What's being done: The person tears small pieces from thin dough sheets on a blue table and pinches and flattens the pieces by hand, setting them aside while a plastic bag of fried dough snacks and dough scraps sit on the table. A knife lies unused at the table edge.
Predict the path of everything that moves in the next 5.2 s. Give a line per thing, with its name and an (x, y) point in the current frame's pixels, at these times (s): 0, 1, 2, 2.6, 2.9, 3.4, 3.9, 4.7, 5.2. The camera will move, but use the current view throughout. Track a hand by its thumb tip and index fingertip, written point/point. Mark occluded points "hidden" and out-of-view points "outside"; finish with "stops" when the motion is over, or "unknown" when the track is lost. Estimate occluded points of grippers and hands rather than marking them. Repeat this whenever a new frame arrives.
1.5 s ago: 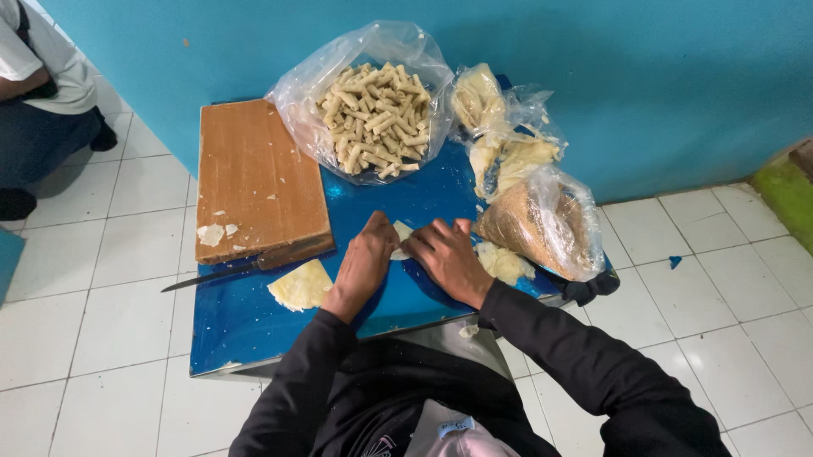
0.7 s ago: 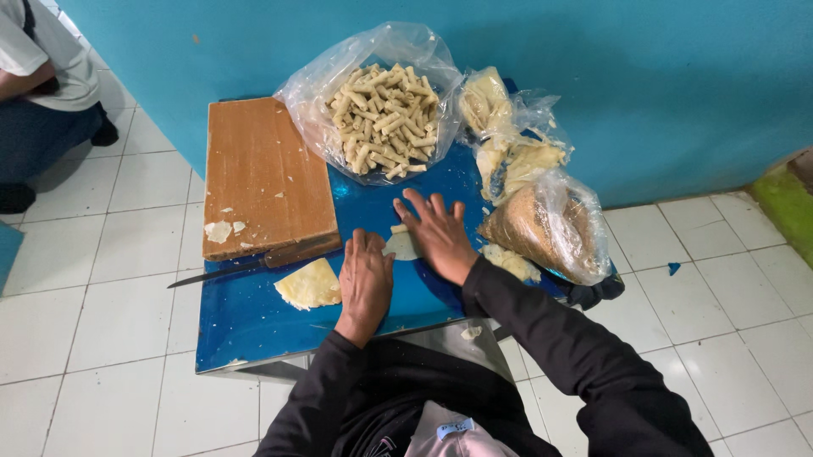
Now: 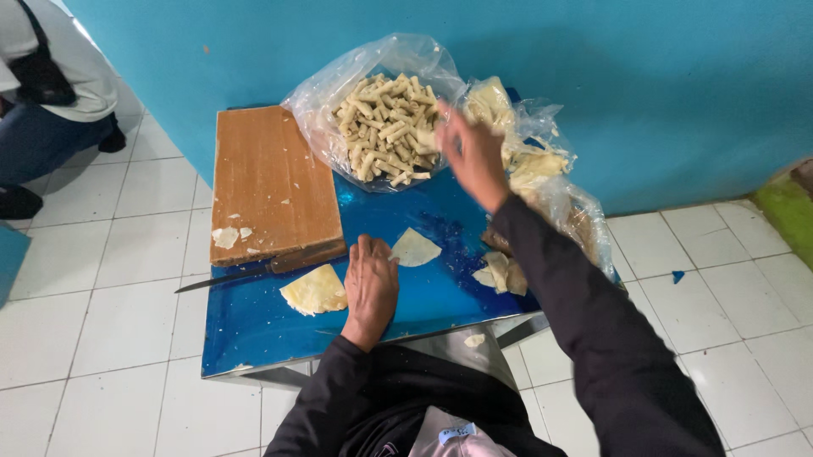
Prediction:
left hand: (393, 259)/(387, 251) (396, 256)/(384, 236) (404, 255)/(396, 234) (402, 252)/(403, 237) (399, 249)/(400, 241) (413, 268)/(409, 248) (403, 242)/(403, 237) (405, 244)/(403, 240) (391, 239)/(387, 231)
right hand: (438, 136)/(440, 100) (577, 244)/(572, 242) (414, 249)/(411, 249) (466, 263)/(451, 251) (461, 273)/(442, 254) (434, 261)/(423, 250) (418, 238)/(419, 237) (415, 244)/(418, 242) (423, 243)/(415, 236)

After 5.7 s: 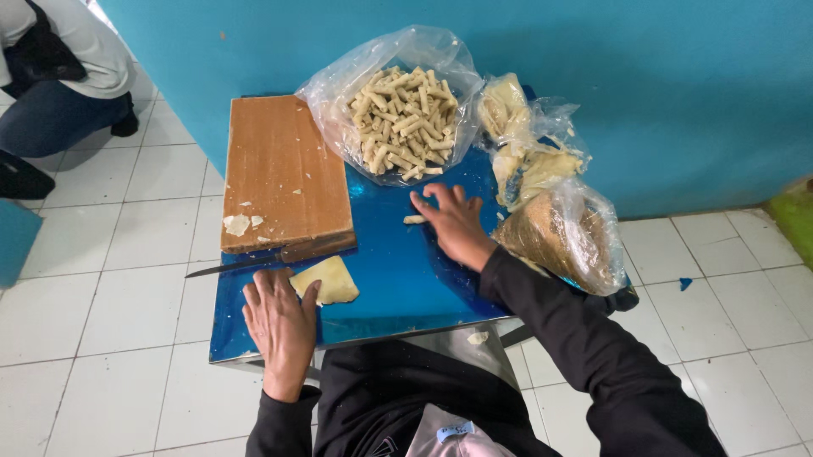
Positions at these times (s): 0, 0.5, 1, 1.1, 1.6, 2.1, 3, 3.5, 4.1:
stack of thin dough sheets: (327, 281) (328, 281) (328, 282) (328, 280) (332, 278) (327, 294) (444, 205) (452, 257) (453, 197)
triangular dough wrapper: (415, 220) (407, 240) (404, 242) (402, 239) hidden hidden hidden hidden hidden
left hand: (316, 285)/(287, 273) (318, 282)/(300, 269) (315, 283)/(296, 271) (317, 284)/(300, 273) (319, 274)/(301, 268) (306, 279)/(301, 270) (298, 285)/(282, 267) (300, 286)/(284, 269) (371, 281)/(358, 256)
right hand: (448, 225)/(415, 199) (415, 246)/(396, 212) (409, 247)/(392, 221) (410, 244)/(393, 223) (372, 141)/(367, 129) (332, 289)/(323, 261) (444, 204)/(451, 203) (452, 269)/(444, 245) (471, 190)/(456, 188)

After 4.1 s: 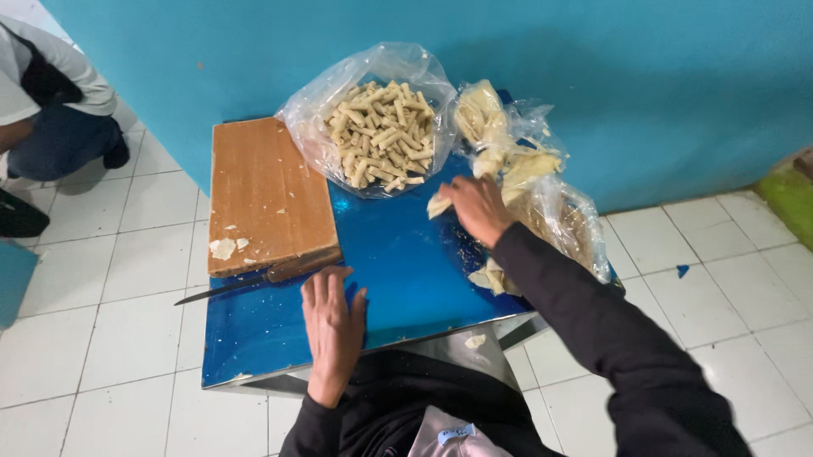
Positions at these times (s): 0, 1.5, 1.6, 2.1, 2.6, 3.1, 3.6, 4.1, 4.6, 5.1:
stack of thin dough sheets: (441, 203) (407, 252) (405, 256) (381, 261) (374, 256) (375, 265) (354, 275) (340, 282) stops
torn dough wrapper: hidden hidden hidden (436, 232) (413, 251) stops
left hand: (363, 294)/(348, 270) (401, 248)/(406, 236) (408, 249)/(406, 239) (376, 258)/(382, 246) (357, 261)/(366, 245) (354, 264)/(363, 253) (362, 271)/(352, 243) (433, 298)/(428, 261) stops
right hand: (458, 195)/(443, 194) (421, 238)/(416, 238) (423, 239)/(415, 242) (453, 222)/(445, 220) (412, 262)/(414, 251) (441, 241)/(435, 244) (428, 254)/(419, 248) (442, 278)/(433, 264) (475, 261)/(467, 253) (502, 192)/(495, 193)

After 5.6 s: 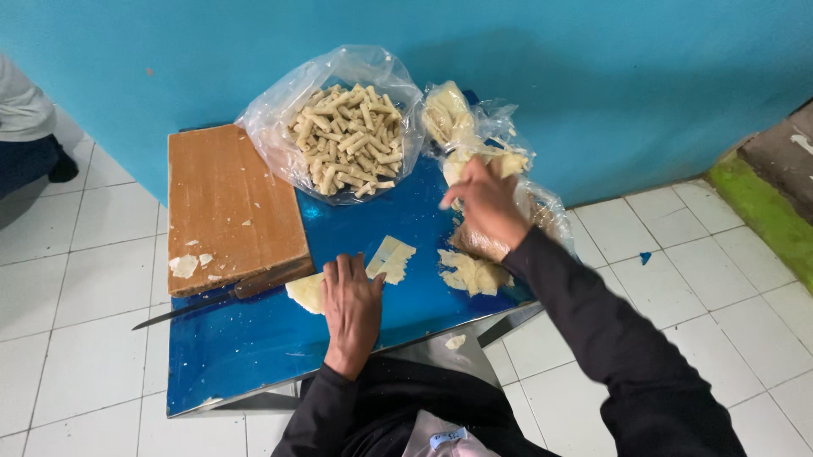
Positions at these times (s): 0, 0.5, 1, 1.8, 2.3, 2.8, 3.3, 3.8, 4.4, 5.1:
left hand: (383, 278)/(361, 254) (387, 273)/(369, 259) (383, 275)/(368, 262) (379, 273)/(367, 248) (376, 272)/(358, 243) (381, 276)/(377, 246) (384, 277)/(385, 250) (383, 264)/(385, 257) (383, 253)/(383, 254) (386, 259)/(383, 254)
right hand: (466, 205)/(446, 212) (421, 244)/(393, 228) (480, 206)/(459, 204) (544, 258)/(536, 254) (491, 221)/(488, 220) (404, 275)/(383, 263) (428, 290)/(419, 287) (414, 279)/(400, 260) (395, 268)/(395, 260) (391, 263)/(394, 256)

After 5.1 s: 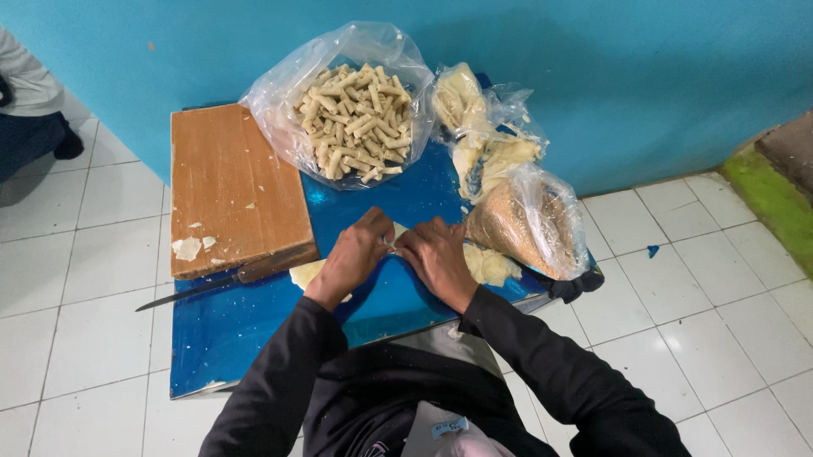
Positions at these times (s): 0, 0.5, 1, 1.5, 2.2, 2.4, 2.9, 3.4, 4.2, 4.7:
torn dough wrapper: (396, 237) (397, 236) (403, 236) (403, 236) (401, 237) (396, 236) (396, 235) (395, 232) (388, 223) (385, 231)
left hand: (391, 246)/(388, 241) (392, 250)/(393, 236) (397, 249)/(391, 242) (396, 250)/(392, 242) (392, 243)/(393, 237) (391, 242)/(392, 236) (390, 237)/(390, 232) (389, 240)/(389, 227) (326, 267)/(312, 262) (329, 281)/(309, 274)
right hand: (396, 250)/(400, 244) (404, 245)/(409, 240) (419, 233)/(425, 230) (413, 235)/(420, 229) (406, 252)/(405, 230) (405, 242)/(404, 235) (402, 245)/(403, 236) (404, 239)/(405, 230) (402, 227)/(393, 219) (394, 235)/(390, 224)

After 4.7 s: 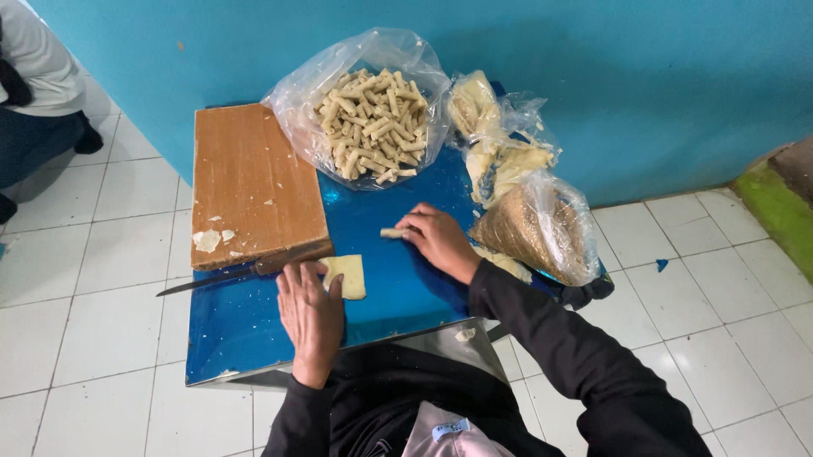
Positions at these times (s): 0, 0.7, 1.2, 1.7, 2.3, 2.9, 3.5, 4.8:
stack of thin dough sheets: (340, 277) (346, 276) (347, 277) (355, 254) (375, 257) (377, 266) (352, 265) (324, 283)
torn dough wrapper: (395, 234) (400, 246) (396, 211) hidden hidden hidden hidden hidden
thin translucent dough wrapper: hidden hidden hidden hidden hidden (388, 258) (429, 207) (393, 241)
left hand: (340, 280)/(321, 272) (348, 276)/(325, 255) (349, 273)/(317, 241) (347, 254)/(334, 236) (378, 257)/(369, 251) (372, 264)/(370, 259) (337, 269)/(333, 249) (330, 275)/(302, 251)
right hand: (404, 237)/(401, 226) (407, 235)/(396, 239) (402, 203)/(389, 202) (360, 212)/(360, 208) (391, 253)/(385, 251) (396, 250)/(394, 255) (435, 212)/(431, 205) (403, 250)/(394, 243)

